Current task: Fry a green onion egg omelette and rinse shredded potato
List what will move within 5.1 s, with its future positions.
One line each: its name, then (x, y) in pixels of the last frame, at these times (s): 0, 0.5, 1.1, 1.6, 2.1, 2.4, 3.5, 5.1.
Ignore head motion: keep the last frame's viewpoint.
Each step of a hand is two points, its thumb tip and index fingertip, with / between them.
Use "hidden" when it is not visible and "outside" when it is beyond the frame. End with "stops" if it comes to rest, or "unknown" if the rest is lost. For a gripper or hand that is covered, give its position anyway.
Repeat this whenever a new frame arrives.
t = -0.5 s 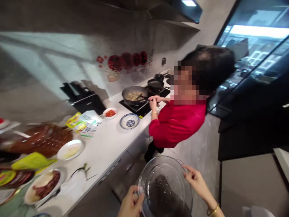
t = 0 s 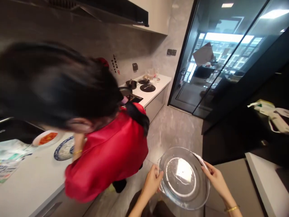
clear glass dish: (183, 177) (166, 109) (152, 95) (148, 94) (147, 93) (147, 91) (146, 90) hidden
large black pan lid: (148, 88) (148, 88) (148, 88) (148, 88) (148, 88) (149, 87) (150, 82) hidden
left hand: (163, 171)/(159, 171) (157, 109)/(156, 110) (147, 98)/(146, 99) (144, 97)/(144, 97) (145, 94)/(144, 96) (144, 92)/(143, 94) (146, 94)/(144, 96) (183, 65)/(182, 61)
right hand: (201, 167)/(199, 161) (175, 103)/(175, 105) (154, 91)/(155, 92) (149, 89)/(150, 90) (150, 85)/(148, 86) (150, 84)/(148, 85) (148, 86)/(147, 88) (180, 75)/(179, 76)

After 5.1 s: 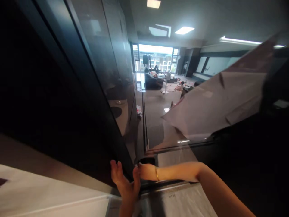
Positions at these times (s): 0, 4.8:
left hand: (137, 167)/(120, 164) outside
right hand: (141, 176)/(139, 174) outside

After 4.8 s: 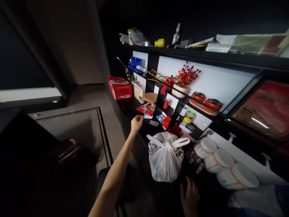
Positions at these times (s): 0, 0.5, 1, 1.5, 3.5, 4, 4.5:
round cork trivet: (151, 96) (151, 95) (145, 96) (67, 155) hidden hidden hidden
left hand: (143, 117)/(143, 118) (150, 96)/(146, 97) (137, 99)/(137, 97) (42, 183)/(46, 175) unknown

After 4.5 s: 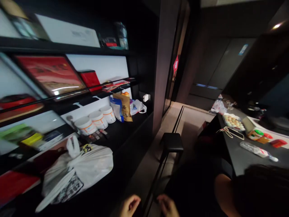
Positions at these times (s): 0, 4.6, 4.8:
left hand: (141, 200)/(142, 203) (163, 71)/(163, 72) (160, 70)/(160, 71)
right hand: (163, 195)/(161, 193) (165, 75)/(165, 77) (163, 73)/(163, 75)

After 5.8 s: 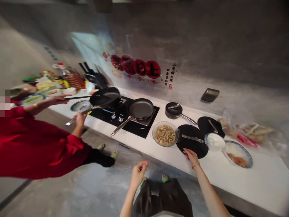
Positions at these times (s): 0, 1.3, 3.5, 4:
large black pan lid: (192, 141) hidden (207, 159) (207, 159)
left hand: (148, 163)/(149, 163) (164, 162)/(163, 162) (163, 149)/(162, 150) (159, 151)/(157, 151)

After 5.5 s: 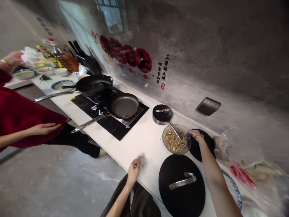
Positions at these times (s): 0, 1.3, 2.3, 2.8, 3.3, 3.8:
left hand: (140, 161)/(141, 157) (104, 189)/(110, 183) outside outside outside outside/(2, 191)

